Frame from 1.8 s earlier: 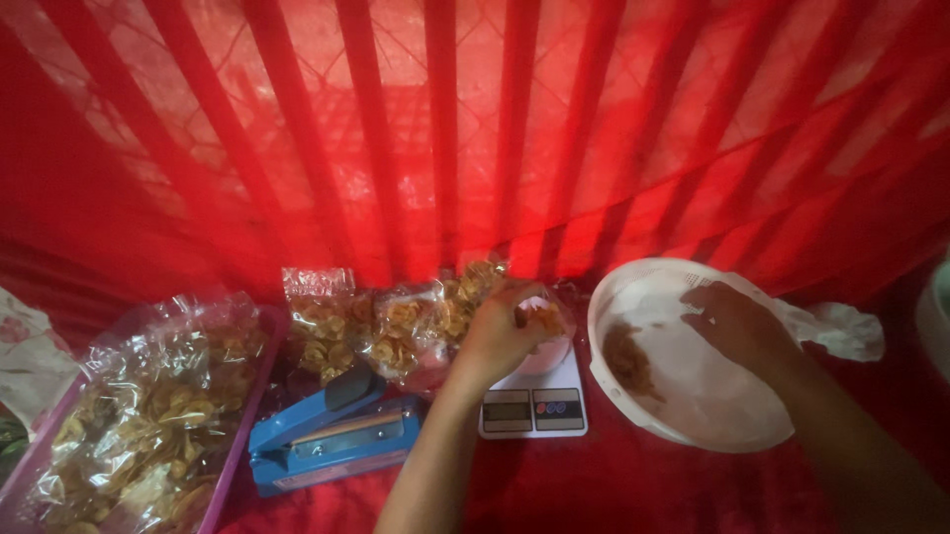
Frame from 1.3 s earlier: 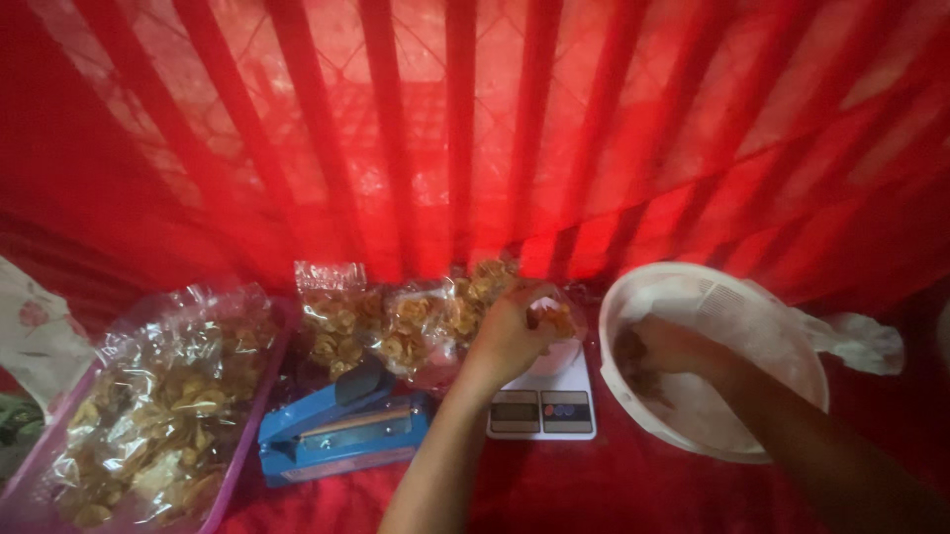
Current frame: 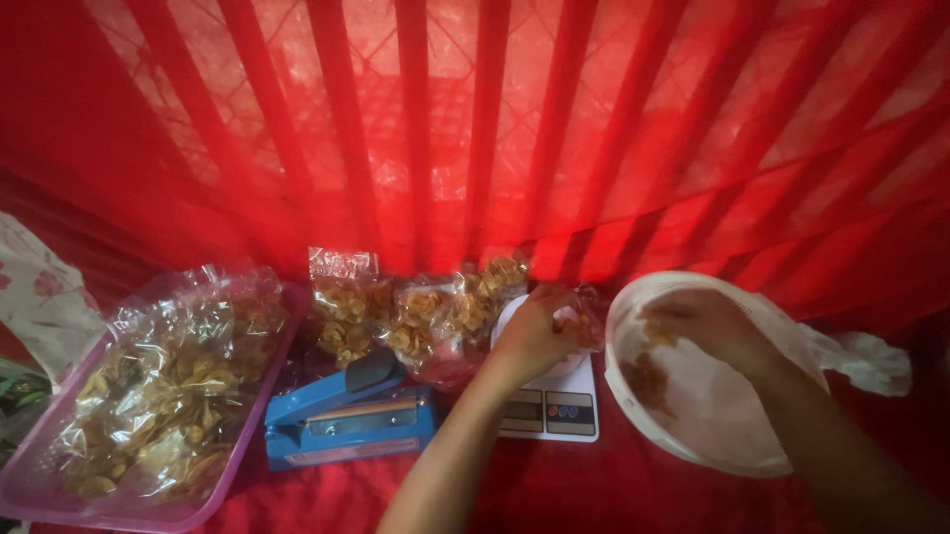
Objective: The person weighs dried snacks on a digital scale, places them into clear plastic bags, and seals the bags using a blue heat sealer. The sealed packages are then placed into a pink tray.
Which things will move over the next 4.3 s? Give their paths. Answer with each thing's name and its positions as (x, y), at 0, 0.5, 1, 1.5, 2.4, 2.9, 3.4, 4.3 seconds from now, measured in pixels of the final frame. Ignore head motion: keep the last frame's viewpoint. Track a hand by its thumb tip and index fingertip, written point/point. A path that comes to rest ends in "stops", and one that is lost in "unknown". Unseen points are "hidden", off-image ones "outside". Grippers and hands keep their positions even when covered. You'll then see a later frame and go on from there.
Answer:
small clear plastic bag of dried snacks: (576, 325) (573, 337) (574, 321) (571, 324) (555, 338) (559, 336) (545, 323) (543, 324)
left hand: (590, 340)/(585, 321) (578, 334)/(585, 315) (575, 321)/(582, 306) (553, 314)/(569, 299) (552, 349)/(561, 339) (556, 351)/(567, 340) (551, 352)/(558, 337) (555, 364)/(566, 338)
right hand: (654, 320)/(642, 313) (581, 330)/(566, 312) (604, 329)/(591, 323) (606, 326)/(601, 325) (614, 346)/(599, 338) (659, 377)/(656, 377) (630, 379)/(624, 367) (636, 377)/(633, 382)

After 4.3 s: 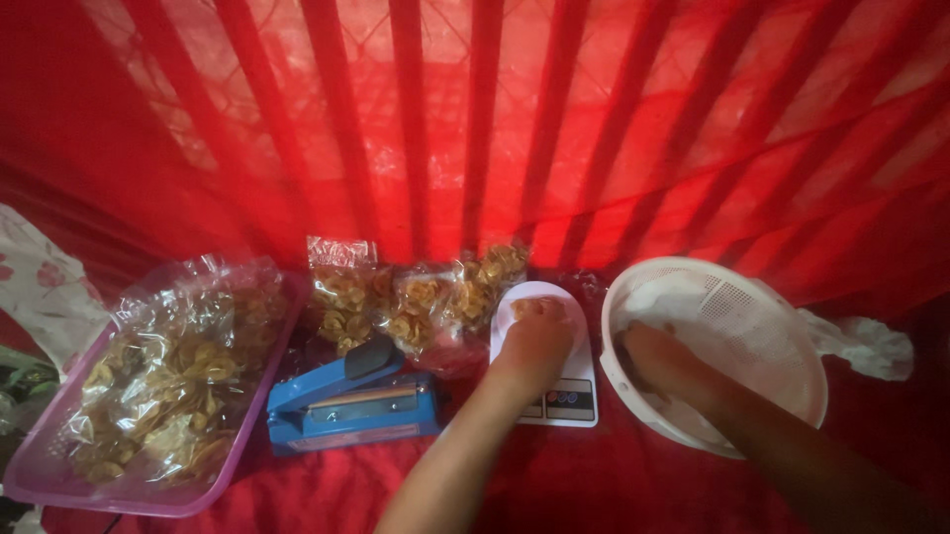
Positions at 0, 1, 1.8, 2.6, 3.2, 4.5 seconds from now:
small clear plastic bag of dried snacks: (539, 311) (554, 320) (560, 332) (555, 306) (547, 312) (533, 307)
left hand: (551, 352)/(562, 326) (555, 324)/(556, 320) (551, 314)/(572, 308) (555, 317)/(561, 305) (539, 322)/(543, 321) (539, 339)/(545, 304)
right hand: (633, 364)/(630, 369) (645, 333)/(639, 332) (580, 330)/(566, 318) (599, 318)/(590, 316) (576, 330)/(582, 331) (680, 325)/(677, 322)

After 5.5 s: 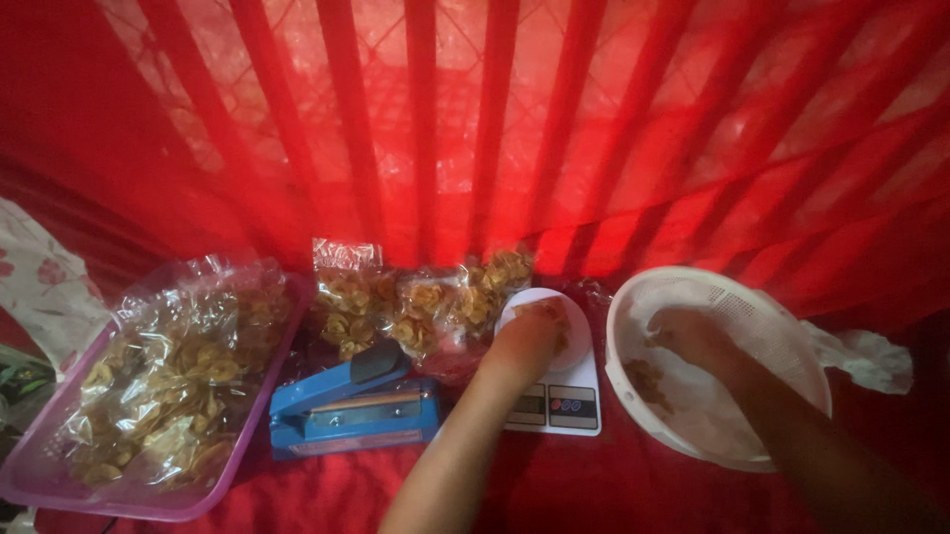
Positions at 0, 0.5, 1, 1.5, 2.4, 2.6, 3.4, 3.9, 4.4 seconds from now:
small clear plastic bag of dried snacks: (548, 319) (552, 316) (564, 355) (561, 350) (558, 320) (571, 338) (554, 323) (554, 315) (551, 315)
white paper towel liner: (698, 386) (698, 386) (698, 386) (698, 386) (698, 386) (758, 314) (729, 330) (739, 319) (738, 344)
left hand: (555, 344)/(556, 338) (558, 333)/(556, 328) (552, 331)/(574, 329) (529, 322)/(558, 321) (554, 318)/(561, 311) (563, 333)/(582, 319) (541, 315)/(559, 293) stops
right hand: (657, 346)/(659, 344) (653, 340)/(654, 337) (581, 338)/(576, 327) (595, 341)/(596, 336) (651, 407)/(643, 380) (627, 351)/(605, 363) (714, 348)/(704, 347) (699, 337)/(692, 322) (675, 416)/(677, 428)

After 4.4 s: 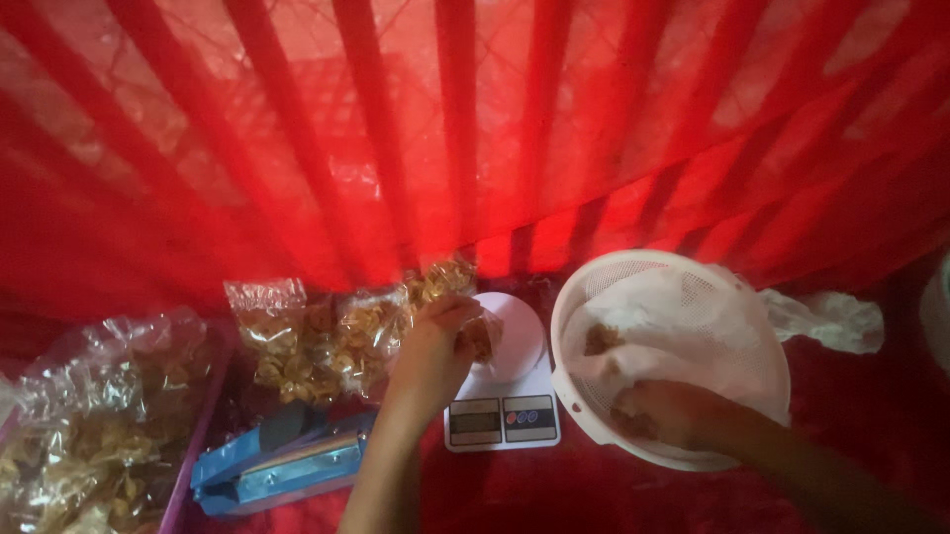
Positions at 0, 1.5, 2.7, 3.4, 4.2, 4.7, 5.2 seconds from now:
small clear plastic bag of dried snacks: (478, 338) (488, 358) (490, 354) (493, 355) (497, 360) (494, 364) (465, 347)
small clump of brown dried snacks: (629, 421) (606, 398) (614, 409) (610, 385) hidden hidden hidden
left hand: (461, 339)/(478, 312) (492, 357)/(500, 330) (490, 354)/(496, 325) (494, 352)/(498, 328) (498, 372)/(499, 329) (471, 357)/(488, 337) (451, 340)/(470, 320)
right hand: (625, 419)/(630, 429) (607, 399)/(590, 406) (614, 417)/(612, 416) (618, 397)/(611, 381) (511, 354)/(504, 342) (538, 378)/(545, 380) (593, 327)/(585, 319)

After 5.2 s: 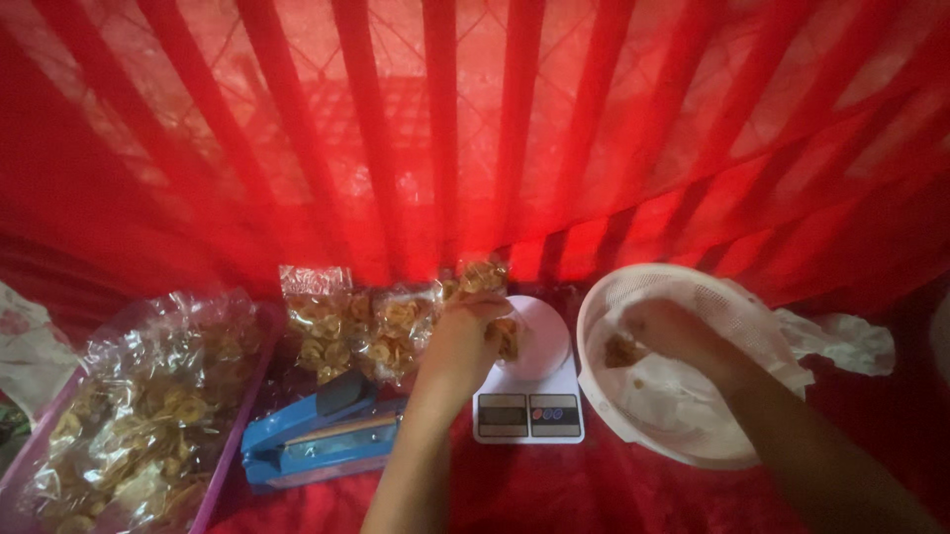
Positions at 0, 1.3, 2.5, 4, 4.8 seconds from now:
small clear plastic bag of dried snacks: (505, 337) (513, 340) (527, 336) (540, 344) (527, 341)
left hand: (492, 329)/(510, 312) (500, 331)/(515, 314) (514, 327)/(530, 307) (528, 341)/(543, 337) (518, 333)/(542, 318)
right hand: (623, 331)/(615, 323) (618, 364)/(614, 345) (625, 354)/(629, 343) (564, 338)/(568, 338) (617, 345)/(613, 341)

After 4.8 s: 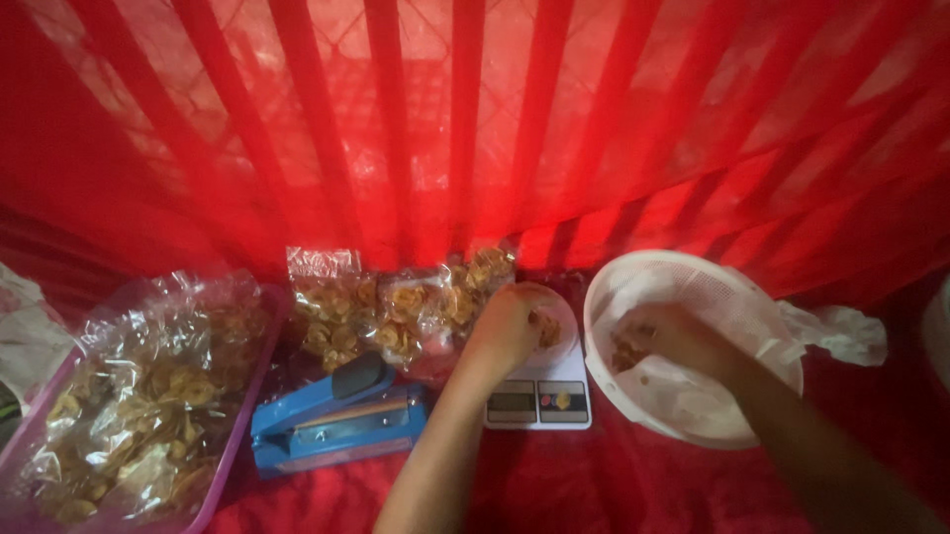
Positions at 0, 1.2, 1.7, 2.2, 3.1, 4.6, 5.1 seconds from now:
small clear plastic bag of dried snacks: (543, 329) (541, 343) (549, 356) (545, 361) (536, 336) (516, 339) (547, 313)
left hand: (534, 322)/(558, 307) (532, 334)/(551, 312) (543, 344)/(538, 344) (534, 374)/(553, 349) (526, 334)/(502, 335) (510, 327)/(509, 311) (505, 277)/(505, 249)
right hand: (630, 336)/(624, 332) (593, 370)/(559, 340) (605, 360)/(592, 351) (607, 367)/(597, 355) (577, 344)/(562, 317) (550, 333)/(556, 316) (561, 312)/(574, 303)

